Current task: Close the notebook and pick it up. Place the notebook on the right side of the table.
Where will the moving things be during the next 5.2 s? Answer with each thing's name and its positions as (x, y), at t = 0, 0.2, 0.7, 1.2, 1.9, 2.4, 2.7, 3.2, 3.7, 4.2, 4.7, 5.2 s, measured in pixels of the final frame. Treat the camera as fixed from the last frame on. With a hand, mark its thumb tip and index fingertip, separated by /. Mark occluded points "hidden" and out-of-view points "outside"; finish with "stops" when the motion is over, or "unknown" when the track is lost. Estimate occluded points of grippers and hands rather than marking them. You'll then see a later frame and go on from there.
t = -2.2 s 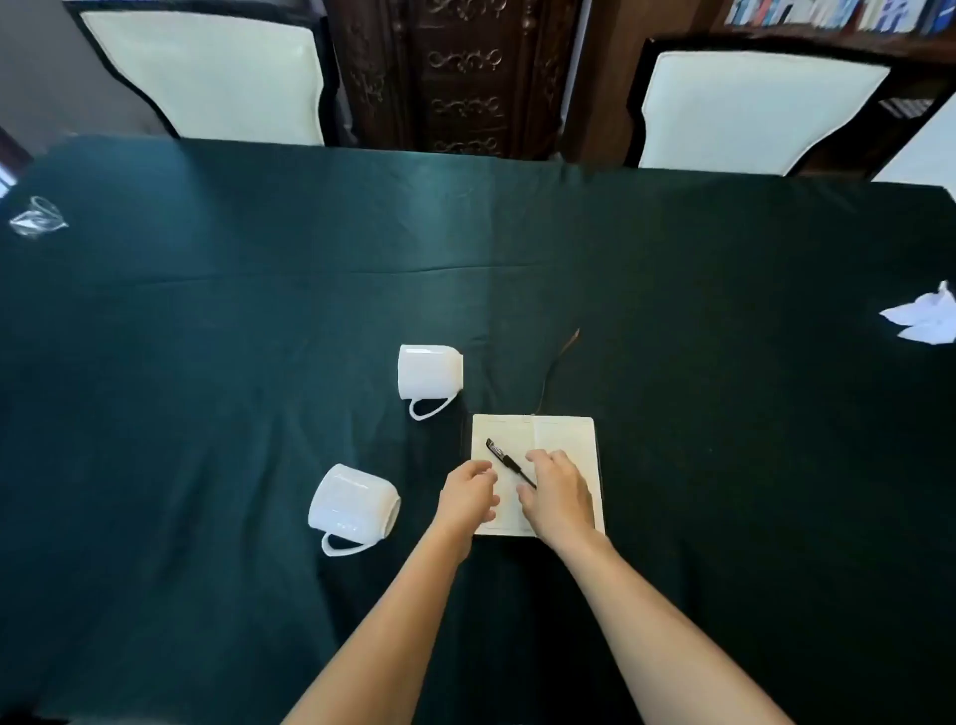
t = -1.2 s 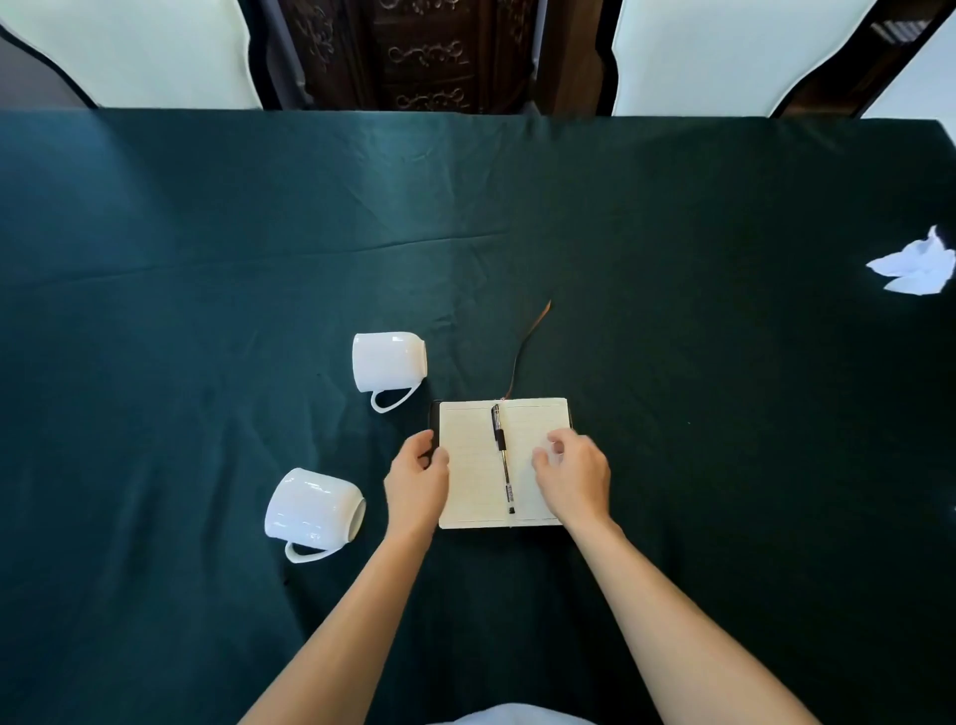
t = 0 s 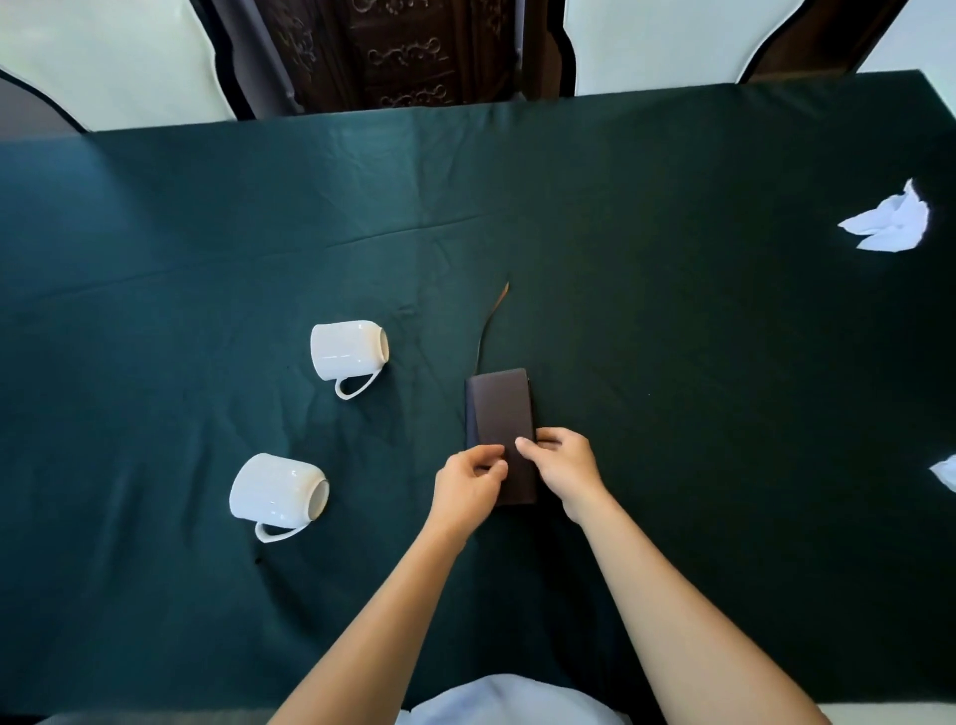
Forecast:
brown leather notebook: (502, 431) (498, 433) (422, 469) outside hidden hidden hidden hidden hidden hidden hidden outside
left hand: (497, 462)/(502, 447) (489, 467)/(491, 451) (386, 407)/(380, 358) (269, 610)/(311, 565) unknown
right hand: (512, 441)/(527, 437) (510, 446)/(516, 435) (457, 478)/(452, 453) outside unknown

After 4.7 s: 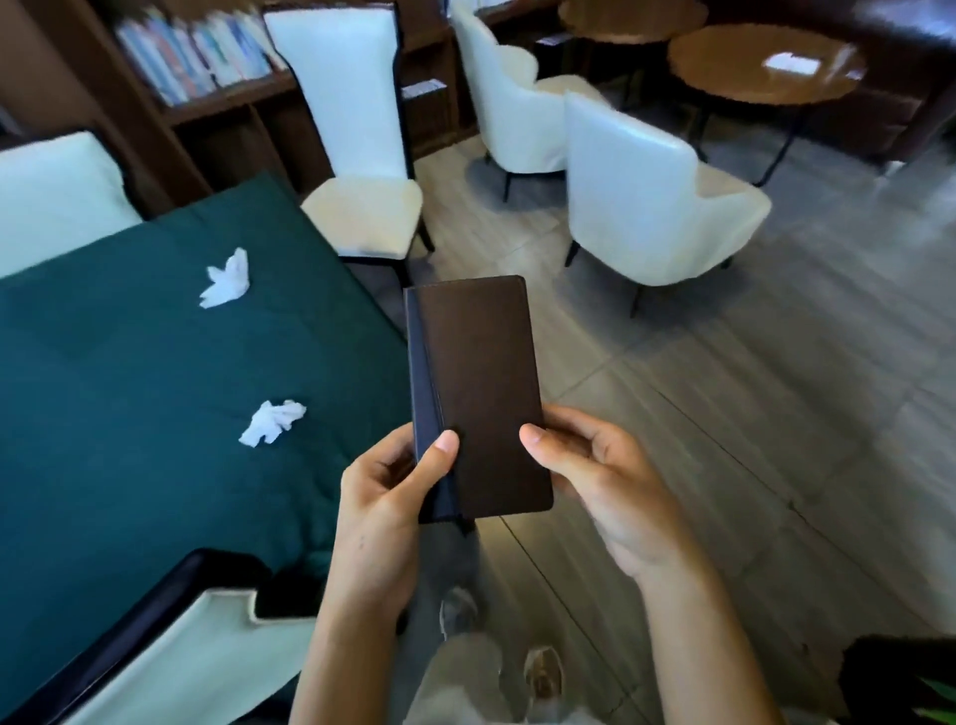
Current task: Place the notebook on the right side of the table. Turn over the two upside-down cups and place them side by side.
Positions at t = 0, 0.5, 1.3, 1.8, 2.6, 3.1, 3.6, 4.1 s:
brown leather notebook: (478, 398) (344, 334) (373, 391) (370, 387) (376, 404) hidden hidden hidden
left hand: (451, 440)/(462, 429) (337, 363)/(351, 365) (383, 415)/(360, 416) (376, 410)/(362, 422) (276, 390)/(270, 419) outside outside outside
right hand: (526, 433)/(514, 414) (385, 353)/(387, 344) (404, 405)/(414, 400) (401, 399)/(410, 398) (319, 366)/(319, 336) outside outside outside

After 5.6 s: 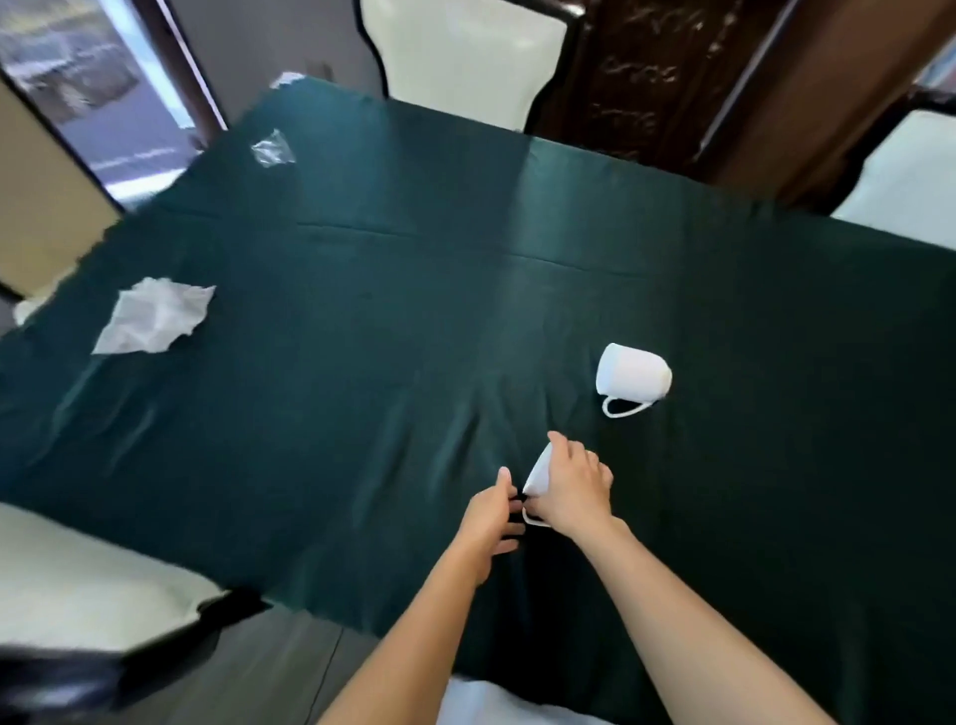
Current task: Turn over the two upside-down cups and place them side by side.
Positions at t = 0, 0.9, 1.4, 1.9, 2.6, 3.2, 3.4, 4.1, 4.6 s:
white cup: (544, 475) (479, 483) stops
white cup: (633, 374) (633, 374) (633, 374) (633, 374) (632, 374) (625, 375) (625, 375) (596, 428) (570, 485)
left hand: (504, 469)/(520, 490) (439, 458)/(461, 474) (456, 483)/(455, 483) (453, 432)/(454, 444) (601, 359)/(589, 365) (607, 367)/(610, 377) (614, 366)/(622, 381) (588, 420)/(587, 431) (574, 502)/(568, 485)
right hand: (527, 501)/(556, 434) (471, 529)/(482, 457) (482, 531)/(483, 458) (486, 527)/(514, 427) (629, 403)/(654, 354) (611, 400)/(640, 342) (611, 396)/(634, 348) (581, 463)/(620, 406) (554, 523)/(585, 465)

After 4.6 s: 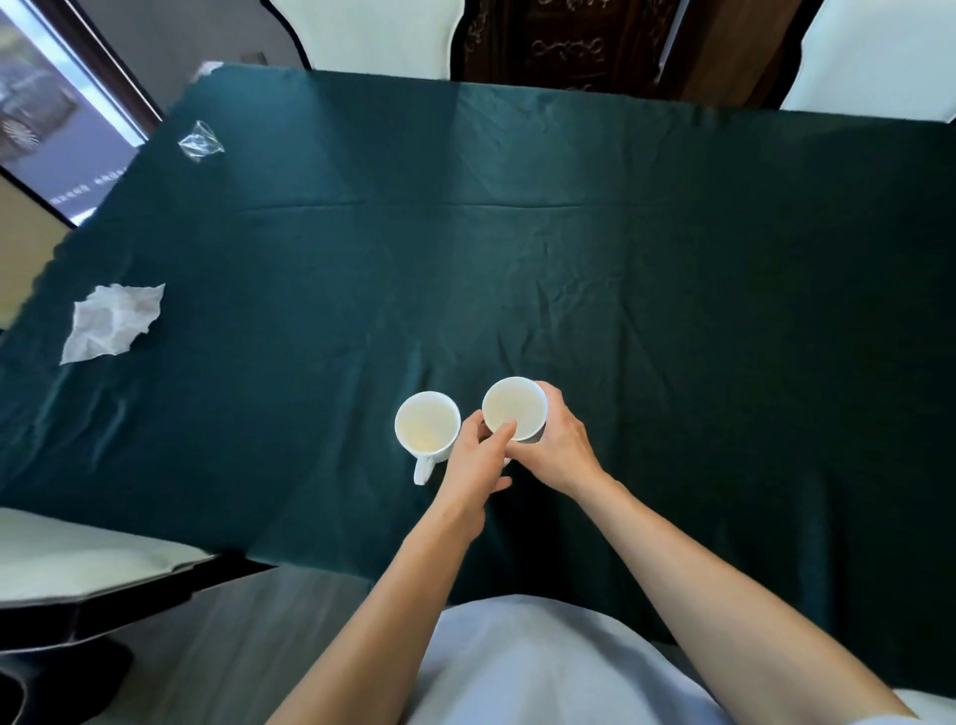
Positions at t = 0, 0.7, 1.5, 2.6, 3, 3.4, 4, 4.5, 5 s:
white cup: (427, 426) (427, 426) (427, 426) (397, 477) (154, 491) outside outside outside outside
white cup: (514, 410) (516, 428) (514, 436) (497, 467) (292, 480) outside outside outside outside
left hand: (509, 420)/(506, 408) (506, 441)/(497, 432) (387, 470)/(390, 458) (405, 509)/(420, 539) (162, 554)/(209, 577) outside outside outside outside
right hand: (497, 445)/(526, 388) (493, 456)/(532, 404) (524, 485)/(543, 474) (492, 505)/(475, 531) (299, 551)/(278, 579) outside outside outside outside

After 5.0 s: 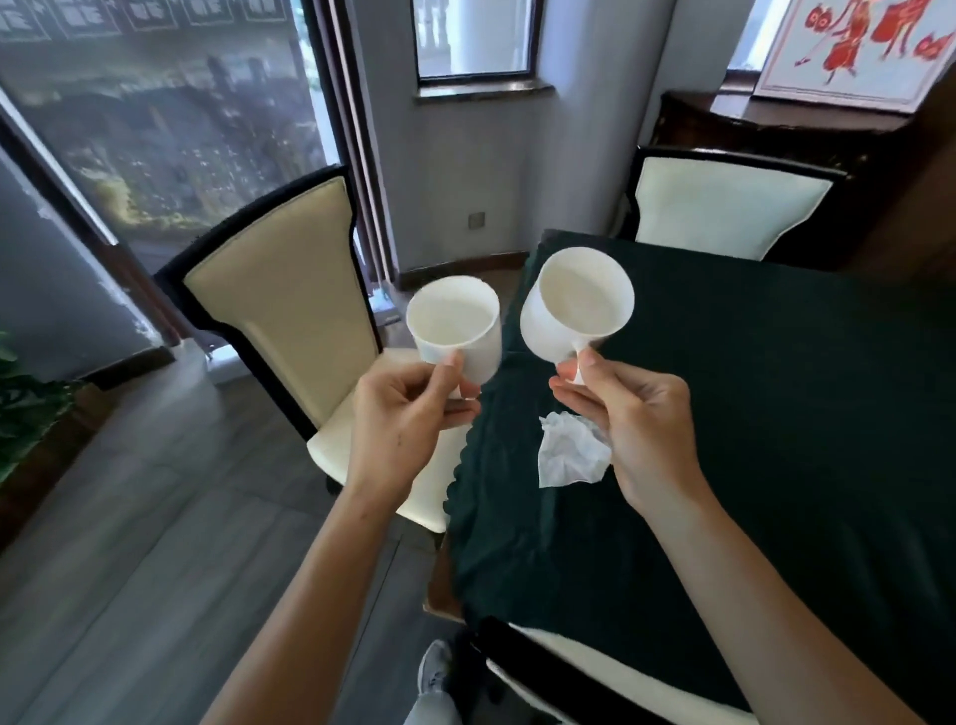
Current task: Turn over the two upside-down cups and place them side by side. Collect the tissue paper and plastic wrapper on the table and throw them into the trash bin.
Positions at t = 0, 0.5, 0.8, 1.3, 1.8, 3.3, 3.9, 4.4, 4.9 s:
white cup: (454, 326) (476, 399) (502, 455) (517, 488) (511, 500) stops
white cup: (577, 303) (585, 402) (587, 473) (598, 506) (595, 526) (588, 513) stops
large white tissue: (572, 450) (572, 450) (572, 450) (572, 450) (572, 450) (555, 356) (555, 376) (552, 368) (605, 349)
clear plastic wrapper: (588, 292) (588, 292) (588, 292) (588, 292) (588, 292) (588, 292) (584, 290) (579, 299) (645, 311)
left hand: (453, 357)/(471, 389) (467, 413)/(474, 444) (497, 463)/(500, 495) (517, 513)/(523, 529) (509, 531)/(508, 546) (558, 336)/(563, 336) (545, 359)/(553, 358) (545, 356)/(556, 352) (609, 343)/(618, 342)
right hand: (587, 354)/(564, 370) (587, 433)/(570, 455) (591, 489)/(579, 511) (589, 527)/(580, 534) (600, 575)/(594, 574) (568, 333)/(560, 326) (581, 283)/(606, 277) (588, 289)/(585, 284) (647, 309)/(644, 294)

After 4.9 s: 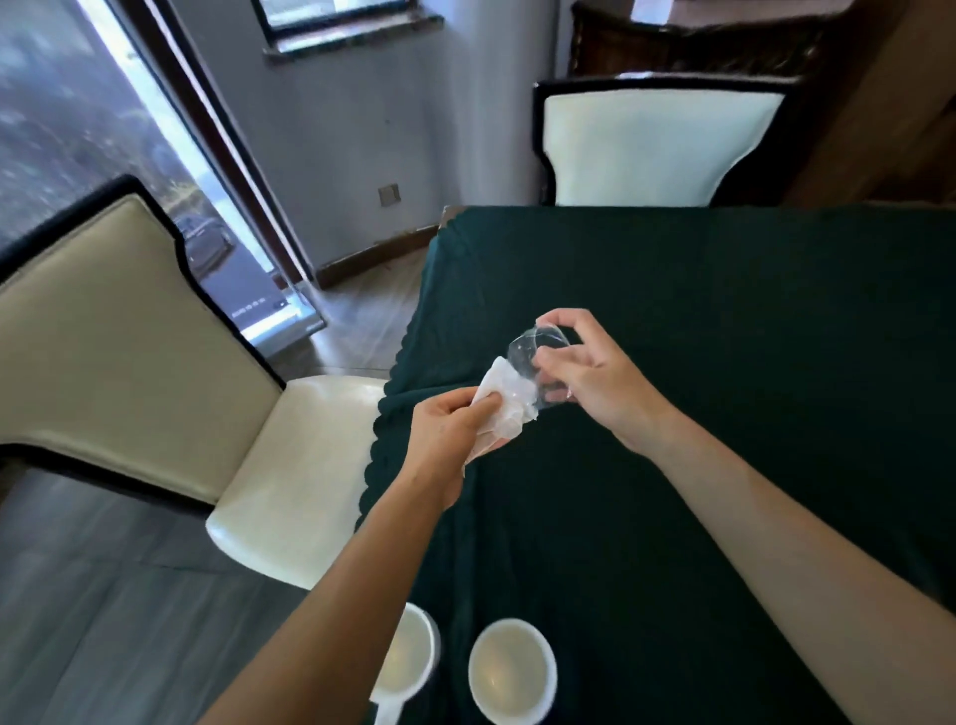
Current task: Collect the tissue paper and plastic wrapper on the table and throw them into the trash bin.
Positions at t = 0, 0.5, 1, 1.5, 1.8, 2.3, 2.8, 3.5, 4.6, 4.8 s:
large white tissue: (505, 401) outside hidden hidden hidden hidden outside outside outside outside
clear plastic wrapper: (539, 359) outside hidden hidden hidden hidden outside outside outside outside
left hand: (499, 407)/(511, 404) outside unknown
right hand: (540, 356)/(533, 333) outside unknown

